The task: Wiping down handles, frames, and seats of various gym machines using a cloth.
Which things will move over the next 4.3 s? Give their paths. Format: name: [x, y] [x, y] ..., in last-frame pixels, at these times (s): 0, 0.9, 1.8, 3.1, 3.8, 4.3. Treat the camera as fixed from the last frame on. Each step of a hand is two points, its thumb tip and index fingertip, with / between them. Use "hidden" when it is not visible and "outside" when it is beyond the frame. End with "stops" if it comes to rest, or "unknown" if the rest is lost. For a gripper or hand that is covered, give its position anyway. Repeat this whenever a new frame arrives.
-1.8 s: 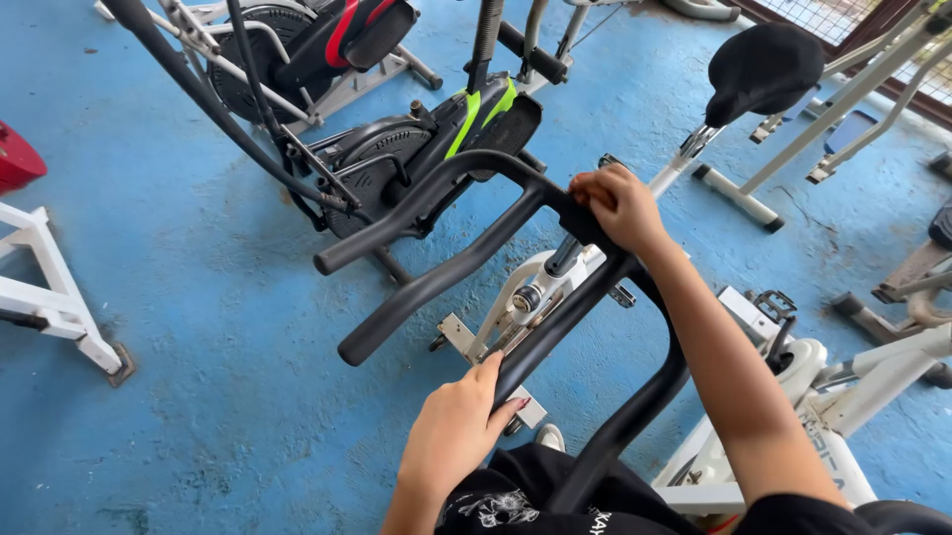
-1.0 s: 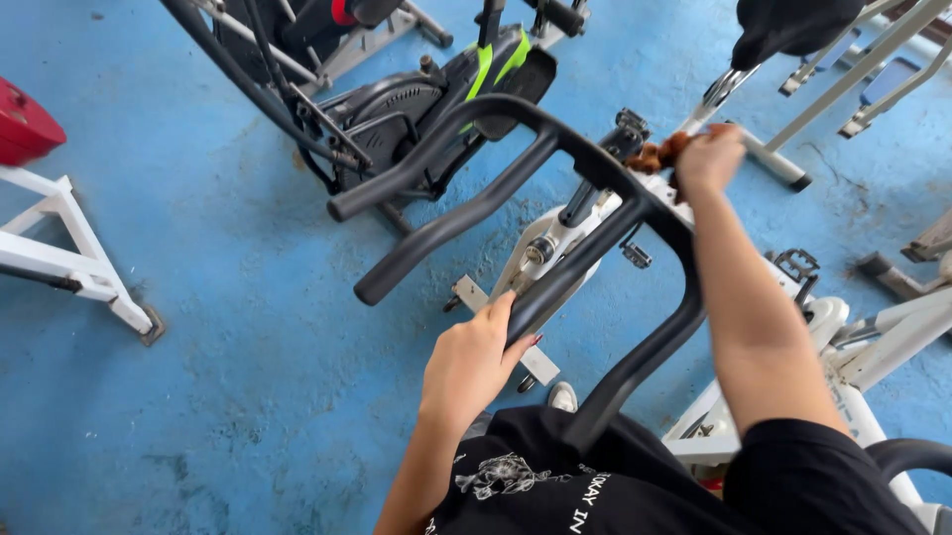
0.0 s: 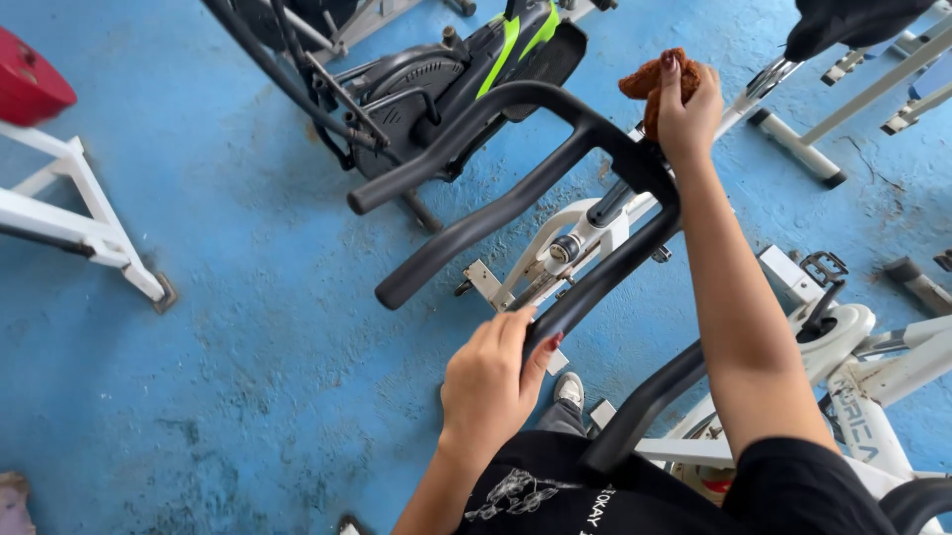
orange-brown cloth: [657, 86] [488, 169] [435, 227] [547, 173] [505, 198] [461, 231]
left hand: [552, 345]/[531, 310] [460, 249]/[431, 247] [409, 241]/[402, 173] [545, 98]/[554, 143] [498, 223]/[539, 175] [446, 250]/[503, 223]
right hand: [669, 60]/[683, 63] [485, 192]/[486, 194] [437, 197]/[419, 169] [556, 257]/[531, 256] [558, 256]/[528, 260] [565, 270]/[549, 273]

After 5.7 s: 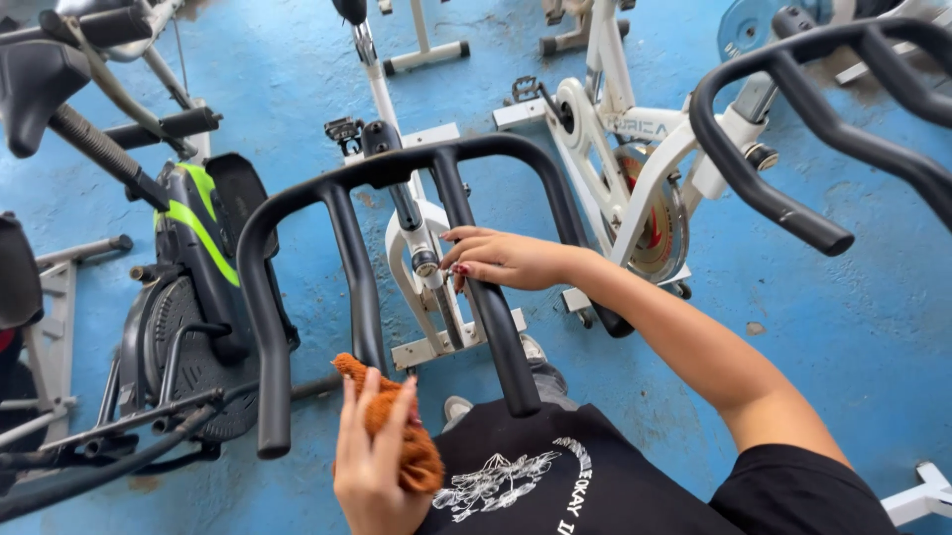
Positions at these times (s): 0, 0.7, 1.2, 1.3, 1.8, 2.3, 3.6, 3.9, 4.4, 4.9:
orange-brown cloth: [393, 424] [371, 380] [374, 519] outside [497, 504] [488, 433] [405, 248] [407, 256] [449, 299] [411, 259]
left hand: [407, 425]/[410, 382] [336, 347]/[385, 326] [351, 463]/[415, 445] [334, 491]/[383, 495] [494, 517]/outside [325, 483]/[360, 474] [296, 340]/[267, 297] [303, 349]/[274, 304] stops
right hand: [461, 268]/[458, 294] [429, 284]/[431, 285] [478, 343]/[448, 328] [485, 338]/[455, 326] [548, 501]/[515, 443] [495, 408]/[470, 410] [392, 247]/[426, 237] [393, 242]/[418, 261] [441, 308]/[458, 289] [394, 249]/[425, 257]

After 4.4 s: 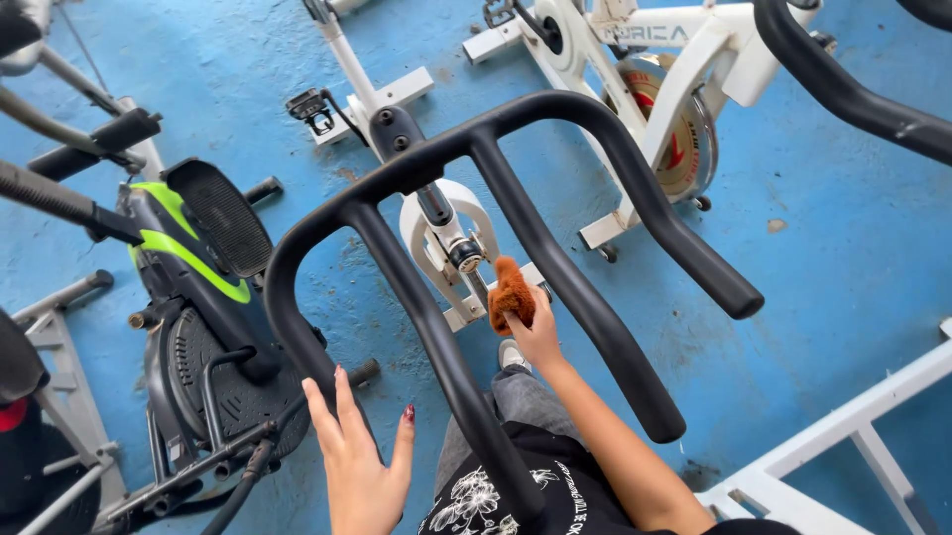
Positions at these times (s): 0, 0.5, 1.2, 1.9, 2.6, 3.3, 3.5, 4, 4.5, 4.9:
orange-brown cloth: [510, 294] [457, 258] [444, 202] [440, 203] [521, 345] [349, 474] [304, 501] [362, 498] [282, 385] [327, 407]
left hand: [407, 417]/[340, 372] [404, 412]/[346, 370] [407, 403]/[336, 364] [405, 401]/[337, 362] [313, 445]/[295, 414] [338, 484]/[343, 457] [275, 513]/[305, 476] [371, 506]/[368, 482] [323, 421]/[318, 396] [319, 410]/[326, 364]
right hand: [506, 307]/[515, 280] [437, 252]/[470, 251] [428, 215]/[462, 168] [427, 220]/[451, 188] [503, 353]/[507, 329] outside outside [466, 534]/[419, 507] [477, 499]/[424, 492] [438, 515]/[395, 494]

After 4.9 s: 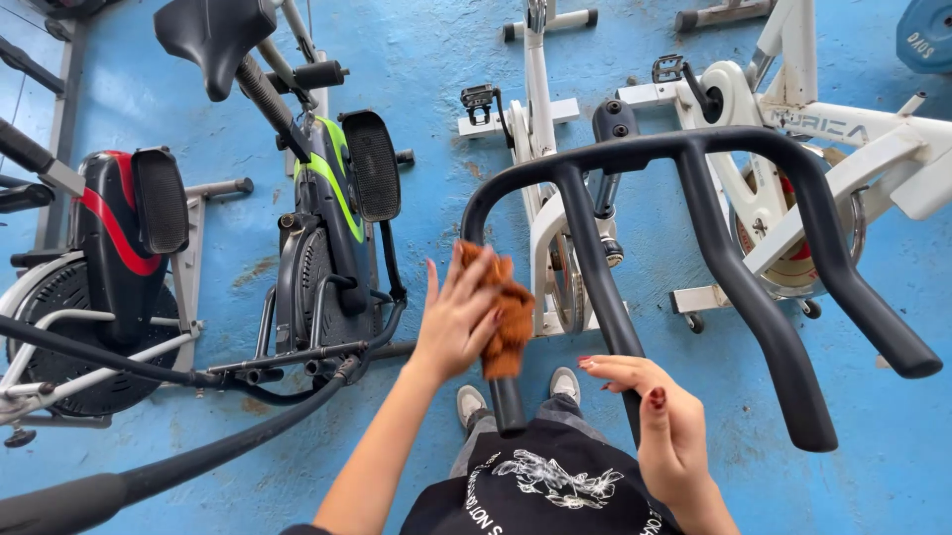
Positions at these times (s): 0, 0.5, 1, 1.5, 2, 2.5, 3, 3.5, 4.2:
orange-brown cloth: [501, 312] [487, 281] [459, 241] [520, 255] [517, 305] [538, 431] [475, 229] [521, 431] [435, 513]
left hand: [499, 310]/[509, 278] [517, 322]/[500, 293] [528, 242]/[512, 278] [508, 294]/[506, 302] [517, 275]/[507, 296] [541, 474]/[560, 469] [518, 262]/[523, 254] [439, 477]/[504, 405] outside/[394, 514]
right hand: [657, 388]/[589, 377] [649, 376]/[590, 368] [657, 372]/[590, 368] [665, 377]/[599, 371] [674, 370]/[603, 370] [681, 375]/[605, 385] [687, 375]/[620, 392] [693, 360]/[657, 393] outside/[426, 492]

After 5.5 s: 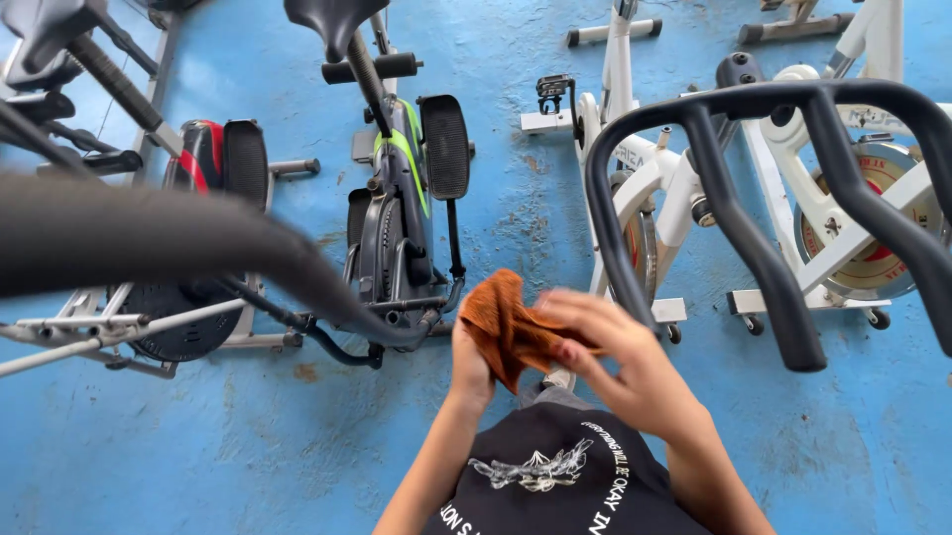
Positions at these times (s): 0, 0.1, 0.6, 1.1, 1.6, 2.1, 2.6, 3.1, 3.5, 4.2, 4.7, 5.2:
orange-brown cloth: [510, 330] [509, 293] [530, 169] [656, 44] [616, 77] [606, 95] [702, 114] [680, 162] [675, 168] [677, 144] [723, 68] [726, 38]
left hand: [488, 306]/[486, 268] [490, 267]/[480, 240] [519, 144]/[509, 140] [651, 28]/[664, 1] [622, 53]/[633, 52] [609, 69]/[616, 89] [715, 125]/[734, 119] [684, 175]/[681, 169] [681, 176]/[696, 170] [678, 141]/[690, 146] [684, 94]/[763, 63] [695, 59]/[747, 39]
right hand: [557, 351]/[533, 310] [590, 287]/[590, 240] [593, 270]/[610, 222] [606, 234]/[625, 208] [597, 75]/[627, 63] [552, 44]/[548, 28] [689, 53]/[737, 59] [692, 48]/[734, 61] [688, 51]/[724, 70] [687, 56]/[727, 71] [686, 55]/[732, 63] [680, 64]/[725, 77]

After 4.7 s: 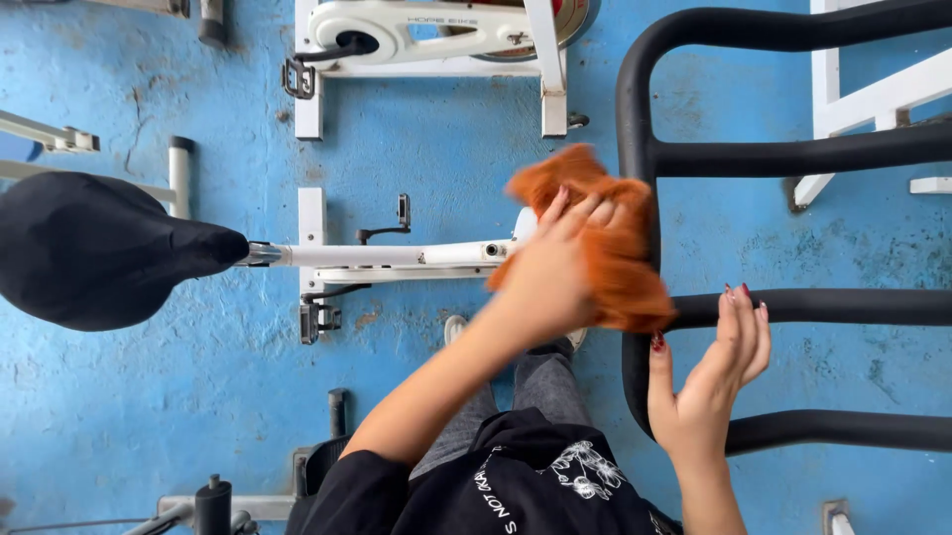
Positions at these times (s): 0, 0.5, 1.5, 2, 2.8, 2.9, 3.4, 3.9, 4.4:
orange-brown cloth: [598, 245] [591, 254] [605, 255] [600, 253] [538, 254] [614, 216] [547, 252] [576, 251] [535, 247]
left hand: [628, 303]/[630, 207] [618, 302]/[614, 234] [605, 274]/[614, 241] [603, 264]/[610, 236] [589, 253]/[588, 205] [590, 253]/[591, 206] [568, 224]/[559, 192] [598, 273]/[595, 233] [552, 218]/[548, 236]
right hand: [662, 341]/[723, 299] [659, 342]/[721, 300] [660, 343]/[723, 303] [656, 339]/[734, 297] [660, 337]/[726, 292] [661, 334]/[725, 289] [657, 322]/[717, 276] [667, 321]/[728, 278] [679, 322]/[739, 278]

